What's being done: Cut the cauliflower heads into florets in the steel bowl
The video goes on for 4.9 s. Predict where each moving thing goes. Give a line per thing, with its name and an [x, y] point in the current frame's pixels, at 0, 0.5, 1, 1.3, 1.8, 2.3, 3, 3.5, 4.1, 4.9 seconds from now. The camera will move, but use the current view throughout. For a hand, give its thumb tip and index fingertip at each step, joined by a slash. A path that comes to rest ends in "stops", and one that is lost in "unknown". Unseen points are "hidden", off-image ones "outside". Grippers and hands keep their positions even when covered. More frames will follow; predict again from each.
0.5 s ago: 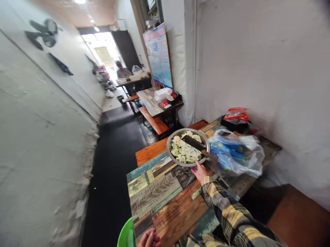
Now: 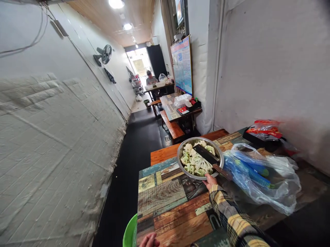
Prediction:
steel bowl: [200, 158] [187, 181] [172, 208] [172, 209] [173, 201] stops
cleaver with wooden handle: [208, 156] [208, 156] [208, 156] [184, 201] [198, 188] [196, 189] [201, 188] [198, 187] [189, 190] [185, 190]
large cauliflower head: [202, 165] [202, 165] [202, 165] [202, 165] [202, 165] [181, 209] [183, 212] [178, 212] [167, 202] [174, 208]

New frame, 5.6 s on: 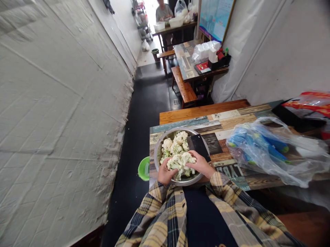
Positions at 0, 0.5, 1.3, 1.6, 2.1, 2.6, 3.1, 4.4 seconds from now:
left hand: [178, 170]/[173, 159] [176, 162]/[169, 156] [176, 160]/[169, 154] [174, 159]/[167, 154] [173, 162]/[169, 154] [179, 167]/[176, 165] [177, 165]/[177, 165] [176, 166]/[174, 156]

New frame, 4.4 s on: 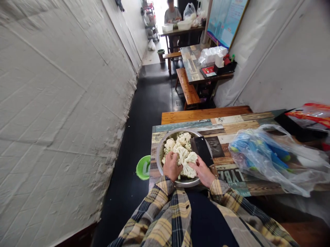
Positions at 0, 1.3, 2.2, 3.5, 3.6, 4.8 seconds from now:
large cauliflower head: [187, 163] [187, 166] [182, 171] [185, 159] [187, 159] [189, 160]
right hand: [189, 164]/[191, 155] [188, 166]/[187, 158] [189, 175]/[177, 165] [181, 161]/[183, 153] [185, 161]/[186, 152] [195, 158]/[190, 154]

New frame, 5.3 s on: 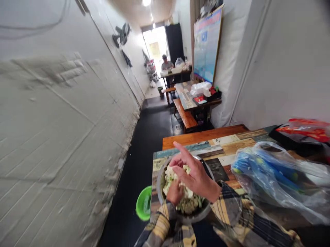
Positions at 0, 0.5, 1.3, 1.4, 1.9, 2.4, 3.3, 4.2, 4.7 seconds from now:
small cauliflower piece: [168, 189] [168, 186] [169, 181] [169, 179] [176, 181] [169, 183] [169, 189] [170, 184] [170, 184]
right hand: [175, 166]/[175, 143] [171, 177]/[167, 164] [177, 157]/[175, 146] [176, 151]/[173, 140] [179, 183]/[174, 174] [178, 185]/[172, 179] [210, 195]/[209, 185] [208, 186]/[206, 180] [210, 189]/[209, 179]

